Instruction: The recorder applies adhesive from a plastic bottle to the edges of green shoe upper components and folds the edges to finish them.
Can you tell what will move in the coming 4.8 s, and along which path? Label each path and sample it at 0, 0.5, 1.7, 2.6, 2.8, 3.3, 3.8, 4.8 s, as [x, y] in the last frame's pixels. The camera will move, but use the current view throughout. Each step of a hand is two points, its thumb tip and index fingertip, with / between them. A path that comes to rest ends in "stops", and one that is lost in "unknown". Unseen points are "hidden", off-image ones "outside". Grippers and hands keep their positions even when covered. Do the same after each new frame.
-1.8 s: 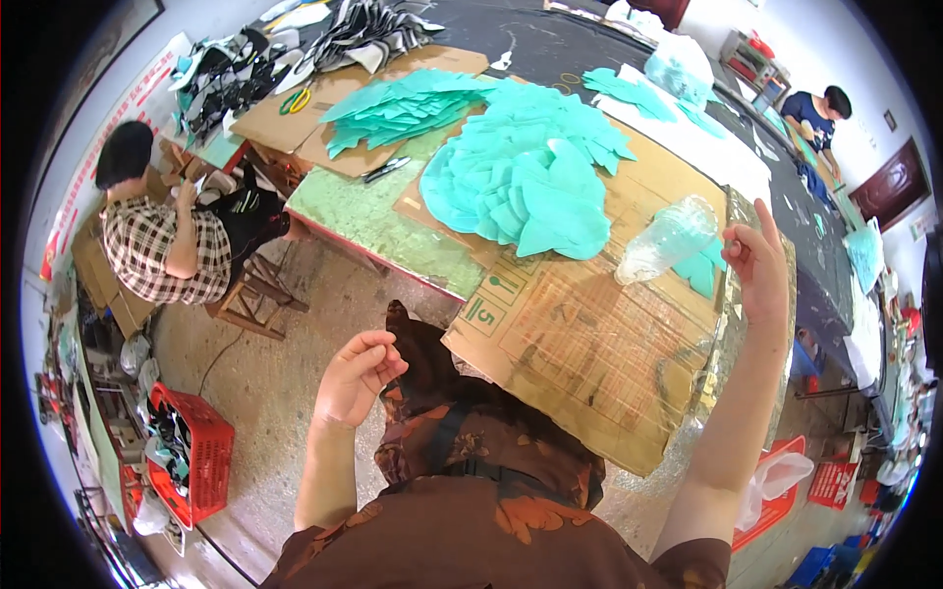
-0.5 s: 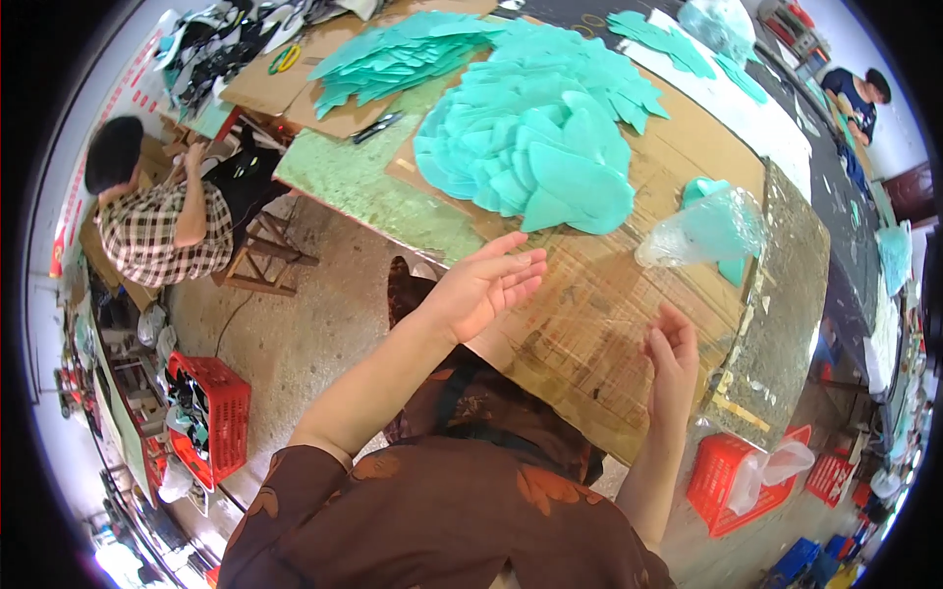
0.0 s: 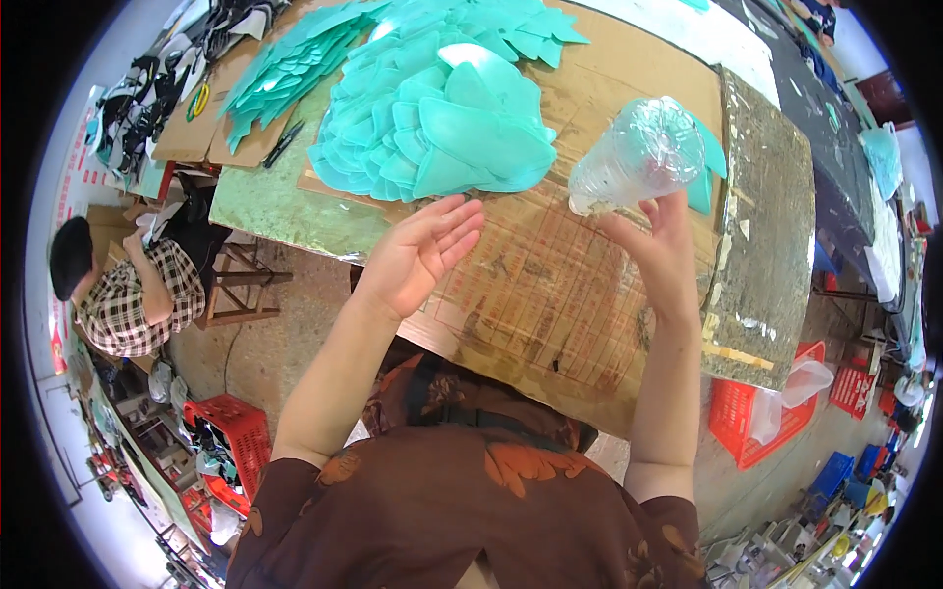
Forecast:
clear plastic glue bottle: [639, 153] [695, 212] [772, 344] [773, 336] [778, 336] [785, 332] [786, 329] [785, 347]
green notched shoe upper piece: [697, 177] [697, 177] [686, 172] [638, 159] [464, 322] [235, 397] [270, 272] [478, 272]
left hand: [449, 217]/[463, 201] [455, 241]/[466, 225] [645, 156]/[624, 118] [579, 171]/[573, 162] [426, 285]/[431, 272] [264, 317]/[273, 321] [286, 312]/[280, 296] [400, 288]/[409, 268]
right hand: [608, 212]/[647, 153] [663, 210]/[682, 185] [770, 345]/[765, 318] [771, 336]/[767, 303] [773, 335]/[770, 303] [782, 326]/[772, 294] [784, 324]/[776, 301] [772, 349]/[775, 316]

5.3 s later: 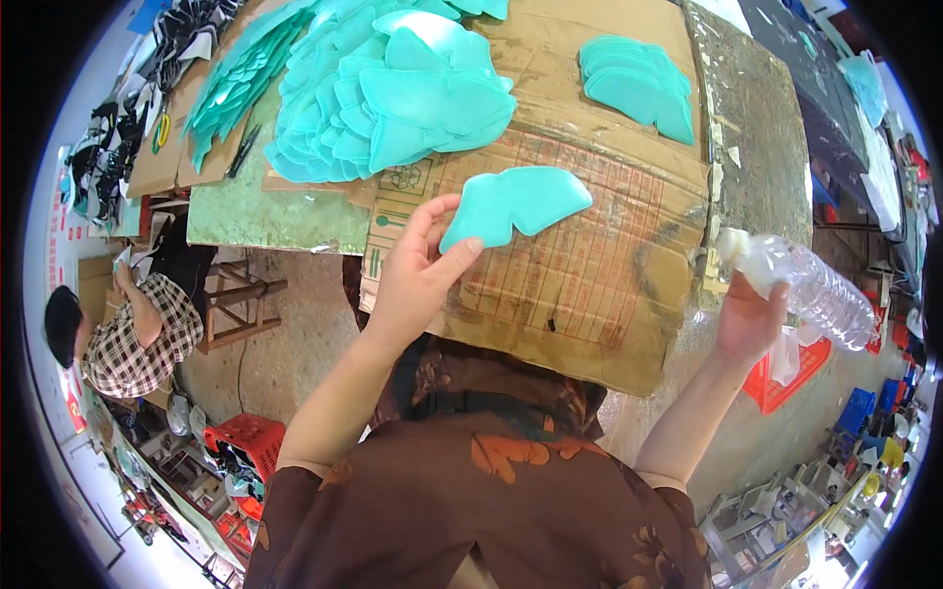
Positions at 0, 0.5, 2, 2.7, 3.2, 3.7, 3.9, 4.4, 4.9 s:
clear plastic glue bottle: [799, 284] [642, 160] [651, 183] [636, 178] [622, 132] [605, 132] [605, 142] [633, 197] [617, 198]
green notched shoe upper piece: [516, 202] [469, 219] [488, 210] [453, 218] [434, 229] [423, 236] [420, 237] [426, 237] [429, 235]
left hand: [471, 236]/[470, 216] [455, 261]/[453, 235] [480, 239]/[484, 221] [454, 256]/[460, 239] [444, 266]/[444, 248] [435, 270]/[434, 250] [435, 272]/[435, 254] [440, 273]/[437, 253] [444, 277]/[440, 254]
right hand: [779, 287]/[785, 246] [570, 198]/[593, 156] [591, 200]/[611, 168] [571, 205]/[588, 172] [556, 170]/[581, 136] [546, 184]/[570, 143] [551, 180]/[577, 140] [561, 222]/[588, 183] [548, 223]/[571, 183]

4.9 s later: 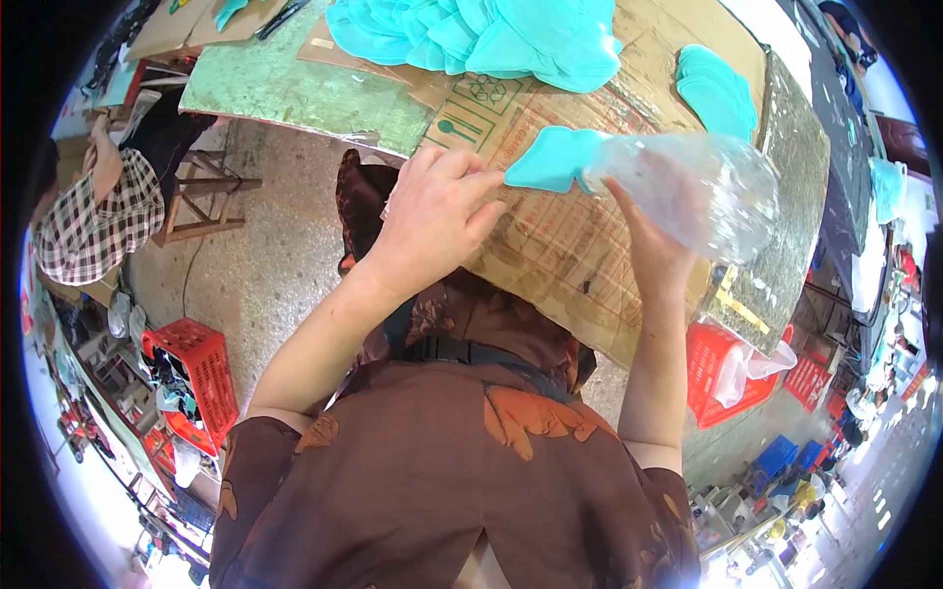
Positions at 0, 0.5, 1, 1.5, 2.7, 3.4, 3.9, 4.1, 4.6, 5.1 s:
clear plastic glue bottle: [690, 191] [686, 189] [740, 162] [617, 144] [665, 169] [516, 108] [649, 83] [620, 73] [601, 122] [763, 218]
green notched shoe upper piece: [567, 158] [566, 157] [577, 157] [579, 177] stops
left hand: [494, 208]/[495, 183] [492, 206]/[495, 179] [502, 211]/[499, 186] [488, 221]/[490, 203] [438, 177]/[455, 161] [461, 193]/[475, 175] [484, 199]/[491, 180] [500, 207]/[498, 182] [502, 223]/[491, 181] [508, 217]/[497, 180]
right hand: [615, 189]/[651, 161] [627, 187]/[653, 162] [679, 157]/[702, 150] [568, 166]/[587, 125] [586, 187]/[610, 148] [542, 145]/[567, 108] [596, 128]/[619, 108] [589, 123]/[619, 95] [570, 164]/[603, 122] [706, 201]/[735, 188]

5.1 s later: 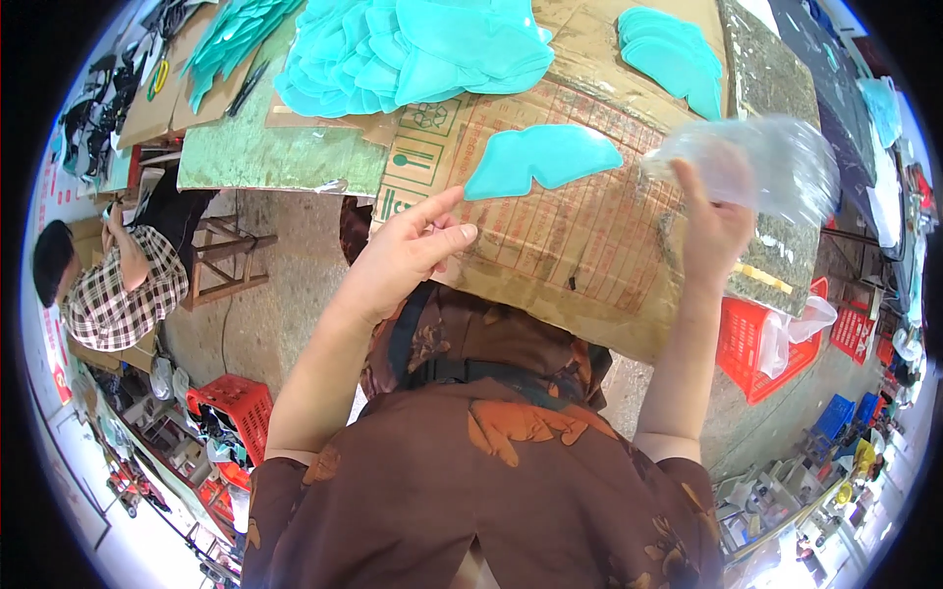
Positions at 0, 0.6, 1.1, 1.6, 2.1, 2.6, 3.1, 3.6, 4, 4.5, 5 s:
clear plastic glue bottle: [746, 166] [765, 207] [754, 208] [735, 205] [729, 201] [726, 202] [726, 203] [727, 205] [728, 206] [740, 227] [710, 158]
green notched shoe upper piece: [541, 156] [541, 156] [541, 156] [541, 156] [541, 155] [568, 152] [593, 151] [605, 126] [650, 105] [641, 147] [595, 156]
left hand: [472, 229]/[463, 196] [457, 178]/[462, 189] [456, 204]/[453, 202] [468, 216]/[461, 201] [463, 187]/[457, 200] [498, 146]/[488, 161] [567, 109]/[556, 125] [609, 65]/[596, 84] [670, 42]/[665, 60] [547, 197]/[556, 190] [515, 203]/[527, 196]
right hand: [678, 164]/[709, 143] [753, 201]/[745, 182] [741, 204]/[732, 182] [723, 201]/[713, 180] [715, 197]/[709, 174] [703, 193]/[705, 174] [705, 191]/[707, 175] [715, 195]/[712, 177] [720, 199]/[707, 177] [738, 228]/[724, 200] [645, 166]/[676, 135]

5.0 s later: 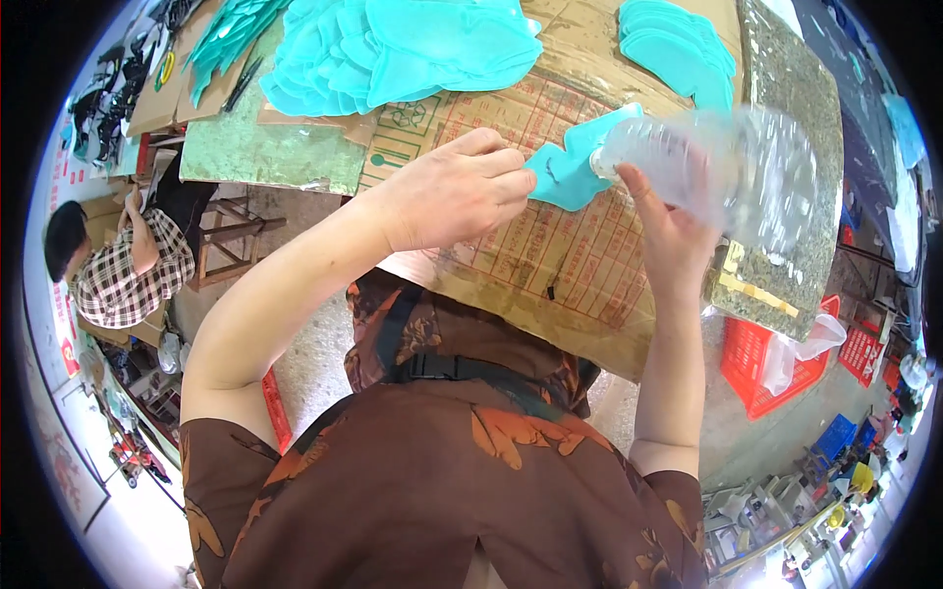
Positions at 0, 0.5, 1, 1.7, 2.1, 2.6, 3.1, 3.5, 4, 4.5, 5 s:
clear plastic glue bottle: [710, 166] [712, 132] [723, 160] [725, 159] [729, 181] [763, 212] [765, 214] [771, 206] [693, 110] [719, 87] [718, 103]
left hand: [494, 206]/[507, 199] [500, 197]/[515, 187] [543, 166]/[543, 166] [464, 118]/[468, 118] [358, 149]/[376, 147] [382, 190]/[385, 178] [349, 210]/[349, 195] [496, 188]/[491, 171] [534, 181]/[531, 161] [502, 216]/[513, 196] [491, 212]/[499, 192]
right hand: [636, 171]/[674, 138] [635, 156]/[668, 126] [651, 161]/[679, 133] [644, 159]/[674, 138] [656, 170]/[685, 145] [707, 191]/[732, 165] [704, 194]/[730, 169] [719, 187]/[744, 167] [623, 134]/[656, 105] [642, 131]/[661, 101] [638, 129]/[667, 97]

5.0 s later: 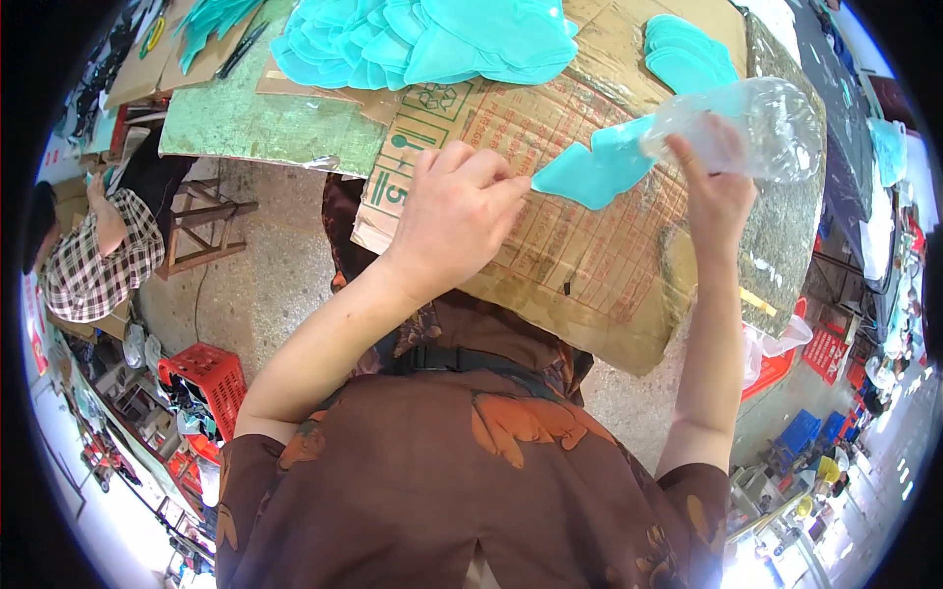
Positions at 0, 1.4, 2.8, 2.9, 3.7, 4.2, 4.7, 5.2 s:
clear plastic glue bottle: [737, 130] [687, 140] [694, 118] [709, 90] [731, 138] [709, 102] [599, 155] [699, 183]
left hand: [516, 207]/[525, 187] [472, 205]/[472, 193] [470, 206]/[473, 193] [479, 207]/[478, 195] [456, 189]/[459, 177] [456, 184]/[459, 175] [456, 189]/[463, 179] [497, 145]/[497, 138]
right hand: [661, 142]/[692, 117] [607, 166]/[615, 136] [637, 132]/[665, 107] [637, 125]/[665, 105] [662, 157]/[690, 133] [633, 127]/[656, 95] [586, 180]/[602, 143] [631, 205]/[664, 163]

